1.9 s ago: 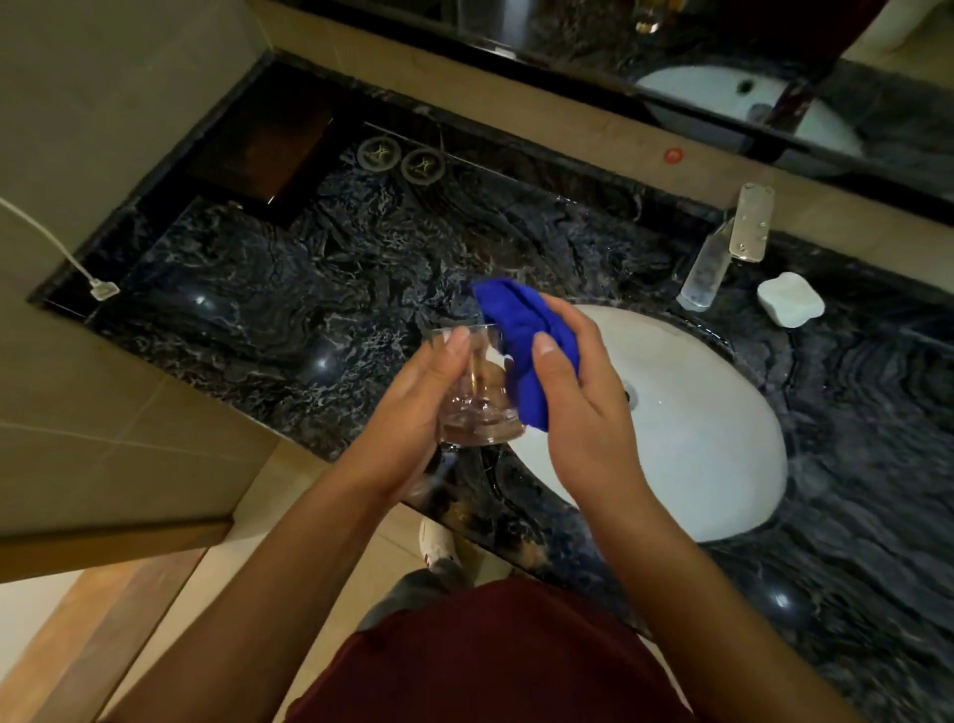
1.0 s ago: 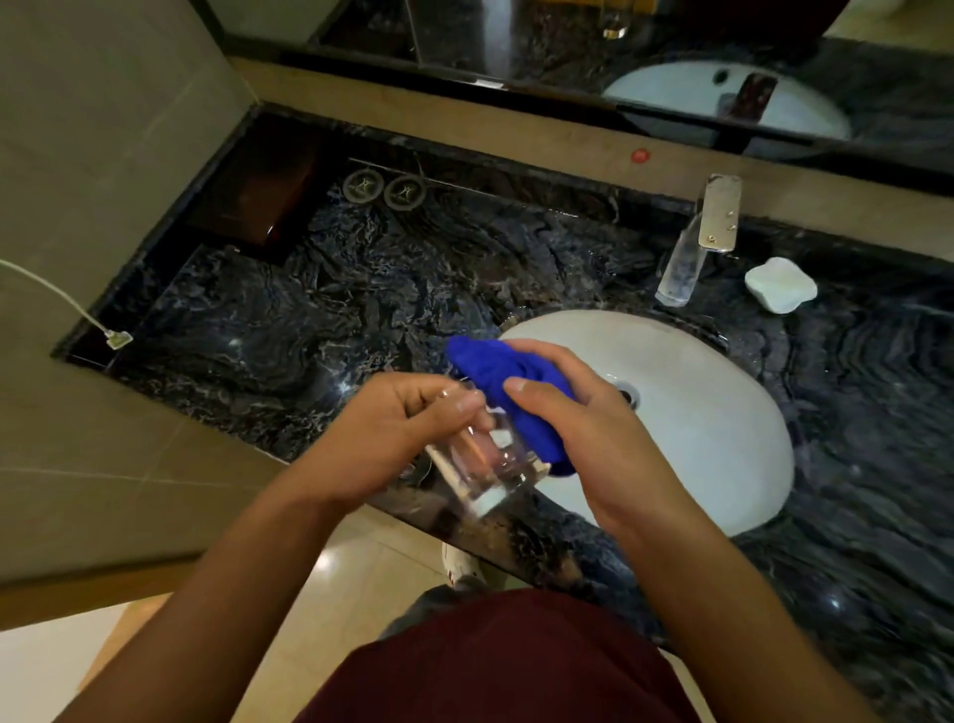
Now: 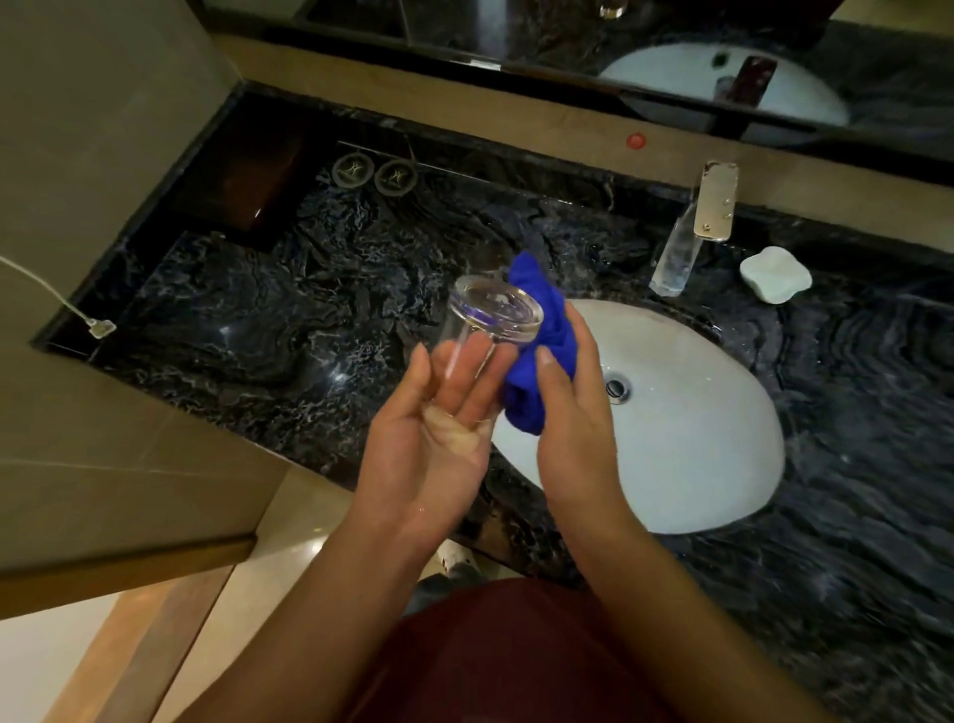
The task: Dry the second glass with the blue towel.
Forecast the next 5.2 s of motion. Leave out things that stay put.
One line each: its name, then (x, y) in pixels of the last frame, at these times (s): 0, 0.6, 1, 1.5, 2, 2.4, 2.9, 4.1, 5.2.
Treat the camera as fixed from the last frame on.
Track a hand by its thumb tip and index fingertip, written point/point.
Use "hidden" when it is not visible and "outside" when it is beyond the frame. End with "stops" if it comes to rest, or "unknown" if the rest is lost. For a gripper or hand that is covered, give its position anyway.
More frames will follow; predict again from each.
clear drinking glass: (483, 334) (464, 352) (435, 381) (513, 397) (491, 355) (491, 402) (465, 366) (504, 437) (459, 333)
blue towel: (540, 340) (498, 297) (438, 336) (472, 329) (545, 307) (513, 340) (537, 345) (493, 494) (493, 363)
left hand: (430, 353)/(465, 357) (376, 323)/(483, 320) (393, 322)/(487, 342) (437, 335)/(498, 370) (394, 317)/(464, 336) (427, 326)/(484, 374) (396, 321)/(454, 350) (507, 389)/(510, 420) (440, 327)/(465, 305)
right hand: (540, 351)/(557, 299) (484, 374)/(487, 309) (441, 340)/(418, 290) (487, 312)/(454, 320) (553, 334)/(561, 267) (546, 310)/(510, 292) (532, 306)/(542, 282) (519, 370)/(470, 401) (511, 345)/(516, 289)

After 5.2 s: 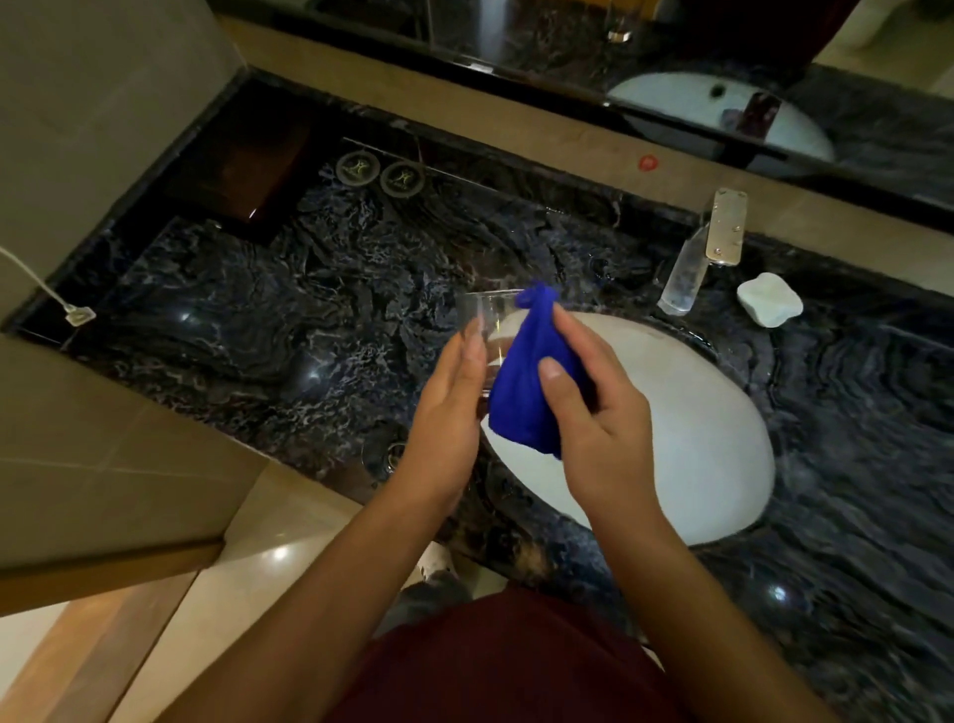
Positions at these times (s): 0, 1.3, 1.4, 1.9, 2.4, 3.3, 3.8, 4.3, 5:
clear drinking glass: (492, 343) (470, 361) (489, 374) (487, 382) (500, 409) (488, 412) (522, 425) (473, 395) (494, 406)
blue towel: (532, 376) (535, 313) (516, 349) (497, 376) (499, 410) (476, 411) (515, 427) (581, 350) (512, 402)
left hand: (476, 336)/(495, 315) (451, 353)/(457, 332) (433, 337)/(456, 335) (446, 328)/(460, 348) (445, 352)/(484, 344) (457, 344)/(488, 372) (474, 382)/(509, 374) (461, 362)/(464, 368) (446, 352)/(477, 364)
right hand: (551, 358)/(561, 303) (575, 321)/(577, 322) (554, 358)/(543, 334) (551, 391)/(493, 355) (533, 386)/(495, 374) (510, 434)/(488, 400) (534, 398)/(516, 422) (622, 354)/(605, 323) (560, 378)/(518, 376)

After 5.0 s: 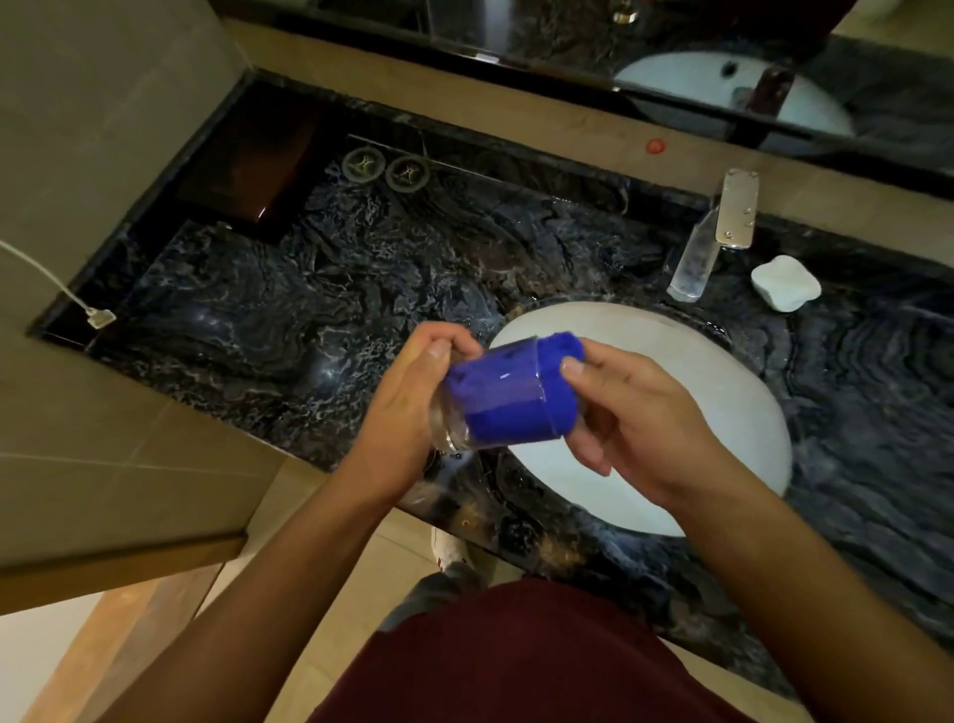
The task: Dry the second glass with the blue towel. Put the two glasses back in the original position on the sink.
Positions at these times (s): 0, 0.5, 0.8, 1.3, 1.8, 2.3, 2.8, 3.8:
clear drinking glass: (496, 397) (473, 411) (422, 380) (440, 438) (489, 477) (512, 423) (443, 275) (395, 143)
blue towel: (516, 392) (557, 399) (559, 448) (518, 514) (518, 514) (518, 514) (518, 514) hidden
clear drinking glass: hidden hidden (408, 458) (408, 458) (408, 458) (407, 444) (335, 274) (350, 130)
left hand: (447, 344)/(479, 355) (417, 351)/(454, 365) (376, 349)/(416, 349) (438, 460)/(442, 403) (467, 502)/(451, 436) (426, 464)/(409, 408) (347, 296)/(337, 235) (359, 146)/(358, 100)
right hand: (561, 367)/(520, 366) (583, 365)/(548, 362) (558, 438)/(570, 442) (485, 479)/(502, 405) (481, 499)/(488, 425) (490, 440)/(510, 371) (419, 288)/(452, 230) (380, 154)/(405, 111)

